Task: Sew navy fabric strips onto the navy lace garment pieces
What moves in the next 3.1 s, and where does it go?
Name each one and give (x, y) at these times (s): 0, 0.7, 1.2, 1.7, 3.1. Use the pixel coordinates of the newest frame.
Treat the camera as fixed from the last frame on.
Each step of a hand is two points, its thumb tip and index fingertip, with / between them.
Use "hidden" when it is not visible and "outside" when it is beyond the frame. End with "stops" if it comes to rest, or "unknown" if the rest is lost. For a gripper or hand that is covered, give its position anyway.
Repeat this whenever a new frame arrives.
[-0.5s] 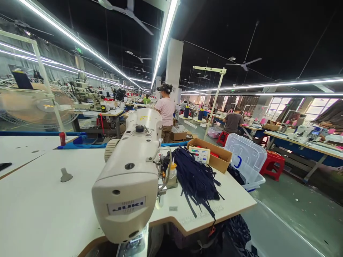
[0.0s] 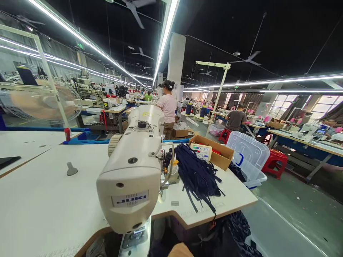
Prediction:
navy strap with metal slider: hidden (160, 243) outside (159, 250) hidden

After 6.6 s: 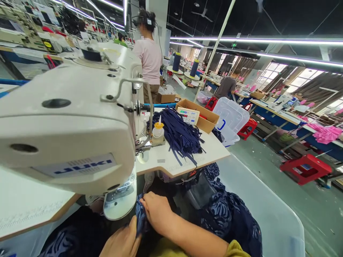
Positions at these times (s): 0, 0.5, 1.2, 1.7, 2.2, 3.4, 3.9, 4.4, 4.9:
navy lace garment piece: (143, 225) (122, 230) (131, 215) (133, 214) (134, 214) (130, 219) stops
left hand: (134, 228)/(140, 217) (108, 230)/(113, 212) (104, 222)/(127, 199) (105, 221)/(126, 197) (106, 222)/(126, 197) (105, 228)/(127, 201) (114, 224)/(126, 199) (112, 226)/(124, 200) (107, 225)/(123, 201)
right hand: (143, 199)/(144, 202) (123, 211)/(122, 209) (138, 178)/(137, 179) (138, 178)/(137, 181) (136, 179)/(133, 182) (136, 184)/(136, 183) (139, 181)/(137, 183) stops

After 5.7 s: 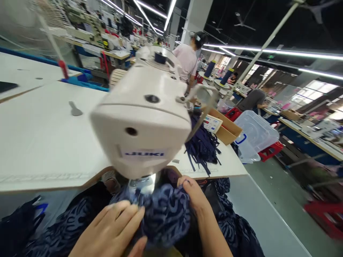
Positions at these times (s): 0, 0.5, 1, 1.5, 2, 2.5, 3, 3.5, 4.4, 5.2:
navy lace garment piece: (160, 213) (153, 217) (145, 222) (136, 228) (135, 230) (138, 224) (138, 223) (133, 222) (138, 218) (145, 214)
navy fabric strip: hidden hidden (192, 151) (162, 172) (158, 175) (160, 173) (166, 165) (169, 163) hidden hidden
right hand: (178, 184)/(177, 191) (187, 157)/(183, 159) (193, 150)/(193, 153) (157, 178)/(159, 175) (152, 181)/(154, 173) (152, 181)/(155, 173) (154, 180)/(156, 173) (154, 180)/(156, 173) (155, 165)/(153, 166) (151, 164)/(145, 159)

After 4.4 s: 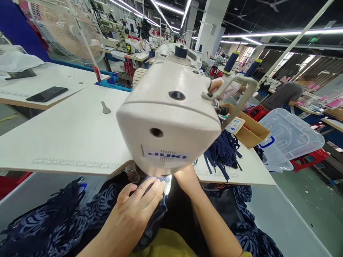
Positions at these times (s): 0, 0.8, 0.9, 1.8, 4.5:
navy lace garment piece: (155, 214) (161, 211) (161, 212) (158, 219) (162, 208)
left hand: (150, 199)/(166, 189) (153, 196)/(167, 185) (152, 196)/(166, 185) (164, 196)/(167, 183) (157, 201)/(164, 185)
right hand: (171, 163)/(170, 165) (168, 162)/(162, 157) (167, 161)/(163, 157) unknown

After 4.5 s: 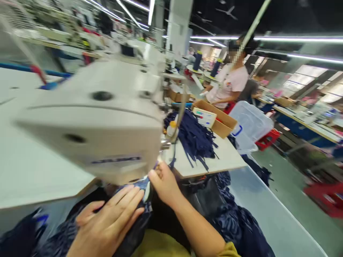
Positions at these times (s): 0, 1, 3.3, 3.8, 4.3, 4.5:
navy lace garment piece: (138, 218) (137, 225) hidden hidden (148, 210) (146, 211)
navy fabric strip: (173, 161) hidden hidden hidden (174, 159) (166, 166)
left hand: (133, 211)/(138, 193) (138, 201)/(140, 188) unknown
right hand: (150, 173)/(148, 169) (143, 169)/(135, 169) unknown

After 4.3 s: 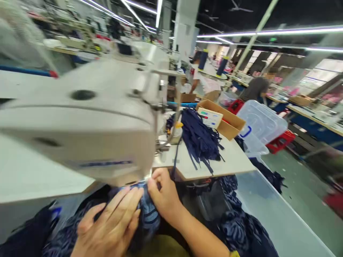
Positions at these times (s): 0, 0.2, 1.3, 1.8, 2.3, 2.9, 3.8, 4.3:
navy lace garment piece: (147, 213) (144, 215) (147, 207) (152, 198) (120, 200) (131, 197) (132, 198) (134, 196)
navy fabric strip: (175, 161) (167, 168) (172, 158) (173, 159) (173, 159) (173, 159) hidden hidden
right hand: (150, 180)/(151, 178) (150, 181)/(151, 181) (149, 177)/(150, 176) (178, 182)/(182, 182) (169, 183)/(171, 179) (152, 187)/(144, 180) (146, 181)/(146, 191) (147, 180)/(147, 190)

